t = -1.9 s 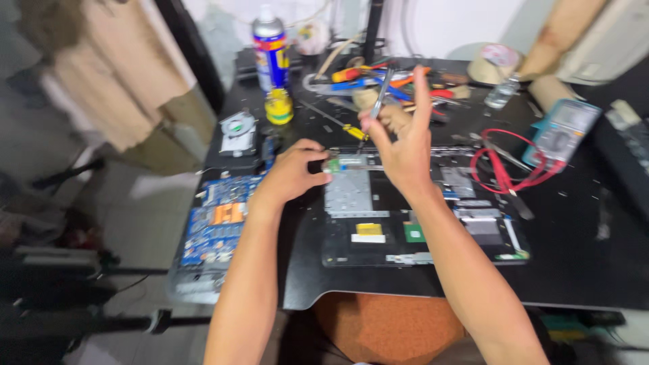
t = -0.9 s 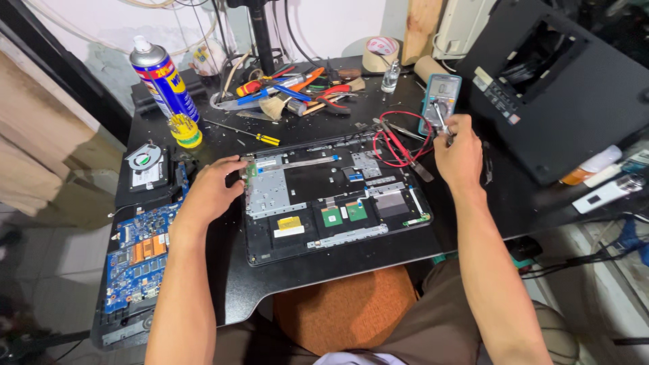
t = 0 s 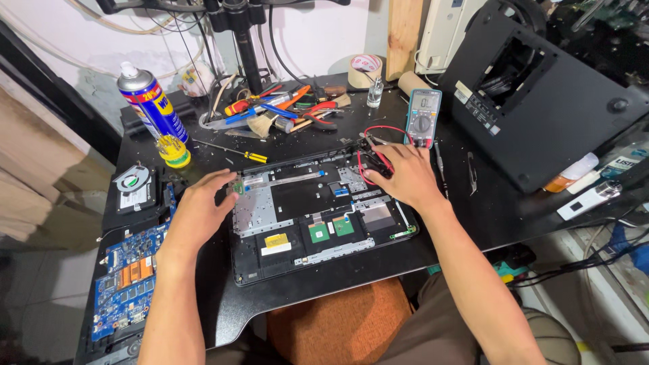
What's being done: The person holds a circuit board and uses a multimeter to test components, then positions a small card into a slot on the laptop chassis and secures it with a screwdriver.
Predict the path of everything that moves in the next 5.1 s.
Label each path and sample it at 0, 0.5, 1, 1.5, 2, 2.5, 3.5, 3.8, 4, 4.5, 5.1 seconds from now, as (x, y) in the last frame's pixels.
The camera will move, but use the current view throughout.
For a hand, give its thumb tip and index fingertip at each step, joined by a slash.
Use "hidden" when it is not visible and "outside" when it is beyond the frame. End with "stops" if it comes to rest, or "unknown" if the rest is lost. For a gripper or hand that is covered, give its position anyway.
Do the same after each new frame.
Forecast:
red and black multimeter probes with leads: (379, 157) (422, 119) (485, 95) (569, 51) (521, 81) (449, 85) (250, 142) (207, 159) (187, 191) (190, 204) (231, 145)
blue laptop motherboard: (130, 280) (130, 280) (130, 280) (130, 280) (130, 280) (130, 280) (130, 280) (130, 280) (138, 282) (142, 275) (139, 219)
left hand: (235, 196)/(233, 174) (247, 194)/(246, 174) (348, 184)/(348, 147) (479, 190)/(463, 162) (467, 118)/(465, 101) (448, 93)/(443, 96) (213, 158)/(221, 144) (148, 188)/(143, 177) (108, 238)/(86, 243) (108, 253)/(89, 266) (104, 187)/(117, 197)
right hand: (371, 175)/(378, 150) (416, 119)/(417, 108) (492, 104)/(499, 94) (571, 64)/(583, 41) (522, 92)/(533, 75) (440, 115)/(454, 93) (234, 143)/(224, 141) (183, 164)/(175, 160) (160, 197)/(154, 194) (162, 209)/(156, 206) (208, 147)/(199, 137)

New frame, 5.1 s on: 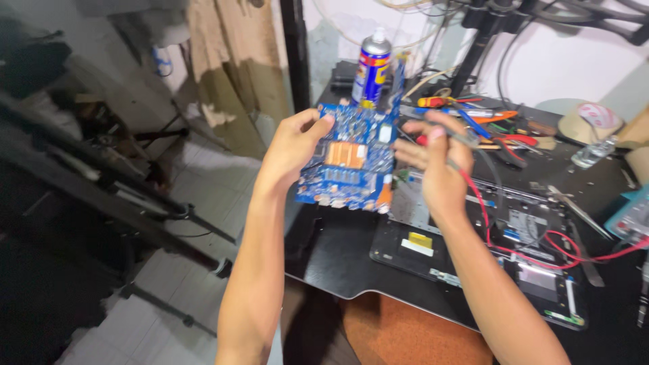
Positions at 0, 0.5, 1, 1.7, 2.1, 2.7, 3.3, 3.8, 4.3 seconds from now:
red and black multimeter probes with leads: (441, 137) outside (600, 90) (558, 96) (549, 103) (547, 97) (629, 97) (600, 98) (596, 104)
blue laptop motherboard: (348, 159) (504, 117) (505, 124) (493, 127) (498, 128) (498, 131) (507, 94) (506, 75) (502, 65)
left hand: (332, 120)/(332, 132) (469, 81)/(482, 76) (492, 96)/(507, 91) (488, 95)/(489, 103) (490, 95)/(489, 103) (496, 101)/(493, 108) (476, 106)/(488, 53) (456, 69)/(475, 60) (465, 71)/(470, 52)
right hand: (434, 131)/(425, 118) outside (620, 67)/(587, 61) (562, 75)/(535, 76) (554, 87)/(530, 87) (541, 85)/(539, 81) (645, 80)/(636, 72) (607, 87)/(599, 80) (596, 90)/(591, 87)

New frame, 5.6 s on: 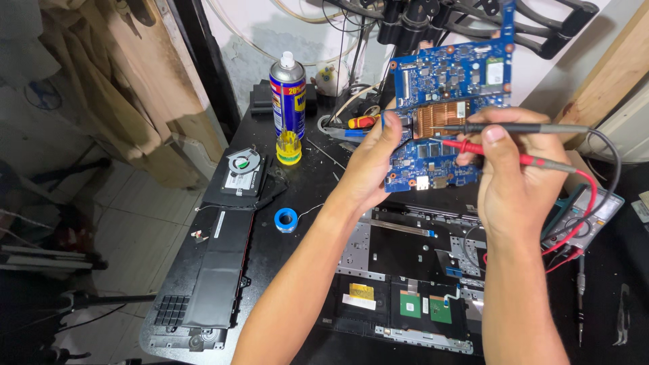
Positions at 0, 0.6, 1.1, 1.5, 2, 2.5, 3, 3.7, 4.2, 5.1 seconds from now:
red and black multimeter probes with leads: (502, 142) (501, 142) (499, 145) (492, 146) (495, 144) (485, 136) (480, 143) (534, 133) stops
blue laptop motherboard: (446, 120) (453, 122) (454, 124) (459, 128) (462, 128) (452, 154) (448, 163) (475, 115) (485, 121) (484, 124)
left hand: (390, 117)/(420, 95) (379, 104)/(434, 110) (381, 107)/(438, 114) (390, 111)/(448, 117) (400, 111)/(450, 118) (429, 131)/(438, 130) (424, 132)/(422, 139) (421, 124)/(434, 61) (433, 125)/(448, 58) (433, 125)/(451, 59)
right hand: (492, 128)/(491, 122) (496, 127)/(497, 127) (491, 131)/(495, 128) (483, 130)/(486, 130) (485, 128)/(489, 130) (481, 123)/(477, 113) (468, 140)/(458, 122) (528, 125)/(520, 109) (521, 128)/(517, 108) (532, 125)/(520, 111)

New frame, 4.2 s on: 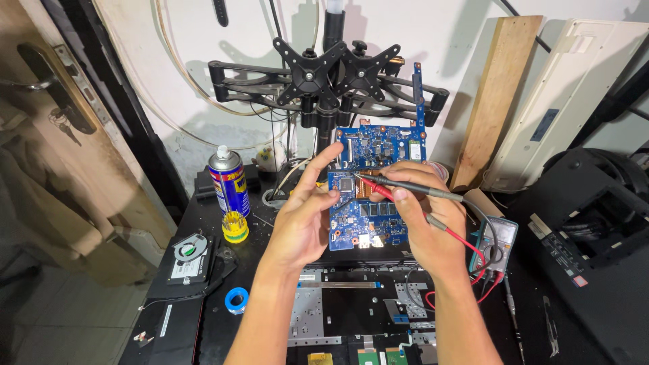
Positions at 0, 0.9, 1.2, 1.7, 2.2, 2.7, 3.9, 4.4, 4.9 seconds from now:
red and black multimeter probes with leads: (403, 193) (408, 192) (406, 193) (405, 194) (407, 193) (405, 192) (412, 198) (415, 198) (425, 195)
blue laptop motherboard: (375, 187) (375, 190) (374, 190) (372, 194) (372, 201) (367, 207) (382, 234) (389, 240) (394, 237)
left hand: (337, 196)/(339, 145) (337, 196)/(341, 146) (336, 198)/(340, 150) (338, 199)/(348, 153) (340, 205)/(354, 158) (332, 197)/(349, 173) (362, 202)/(360, 212) (367, 208)/(371, 217) (374, 204)/(378, 210)
right hand: (396, 190)/(390, 177) (405, 186)/(396, 177) (400, 188)/(393, 177) (396, 188)/(387, 177) (397, 187)/(386, 176) (398, 186)/(385, 175) (409, 184)/(397, 183) (411, 180)/(399, 172) (432, 173)/(419, 163)

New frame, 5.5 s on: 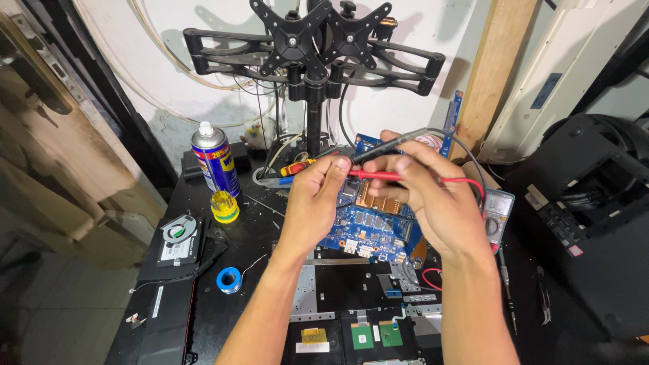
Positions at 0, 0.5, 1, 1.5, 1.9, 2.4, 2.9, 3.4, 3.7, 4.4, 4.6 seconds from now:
red and black multimeter probes with leads: (396, 162) (394, 172) (408, 169) stops
blue laptop motherboard: (380, 201) (378, 206) (379, 209) (374, 186) (376, 178) (377, 177) stops
left hand: (346, 162)/(357, 173) (354, 170)/(360, 175) (354, 172)/(364, 180) (340, 176)/(354, 162) (341, 176)/(355, 151) (341, 175)/(356, 145) (339, 174)/(355, 147) (338, 173)/(353, 147) (339, 170)/(354, 141) stops
right hand: (409, 152)/(387, 139) (381, 163)/(380, 150) (407, 157)/(398, 140) (409, 156)/(399, 149) (407, 158)/(404, 149) stops

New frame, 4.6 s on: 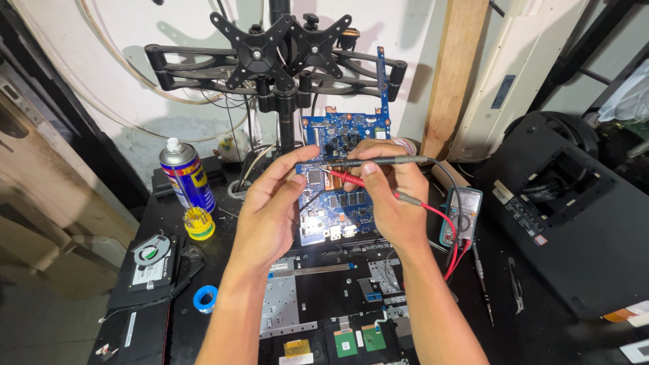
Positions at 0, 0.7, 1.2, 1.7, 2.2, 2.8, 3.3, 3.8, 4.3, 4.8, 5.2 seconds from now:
red and black multimeter probes with leads: (370, 172) (379, 167) (396, 166) (511, 196) (485, 234) (482, 233) (483, 235) (483, 236) (465, 209) (395, 184) (387, 182)
blue laptop motherboard: (342, 179) (339, 175) (321, 155) (334, 156) (338, 160) (336, 161) (335, 162) (336, 162) (360, 187) (361, 207) (362, 207)
left hand: (302, 181)/(315, 150) (301, 178)/(310, 151) (272, 170)/(280, 141) (288, 168)/(294, 139) (291, 172)/(300, 145) (290, 171)/(297, 144) (289, 172)/(297, 145) (290, 174)/(297, 144) (331, 187)/(341, 164) (337, 189)/(350, 182) (344, 195)/(345, 195)
right hand: (366, 165)/(363, 156) (372, 157)/(366, 152) (396, 155)/(390, 149) (507, 181)/(504, 176) (479, 215)/(473, 218) (478, 214)/(471, 218) (477, 216)/(473, 221) (478, 216)/(473, 217) (474, 180)/(461, 166) (396, 157)/(388, 136) (386, 162)/(383, 135)

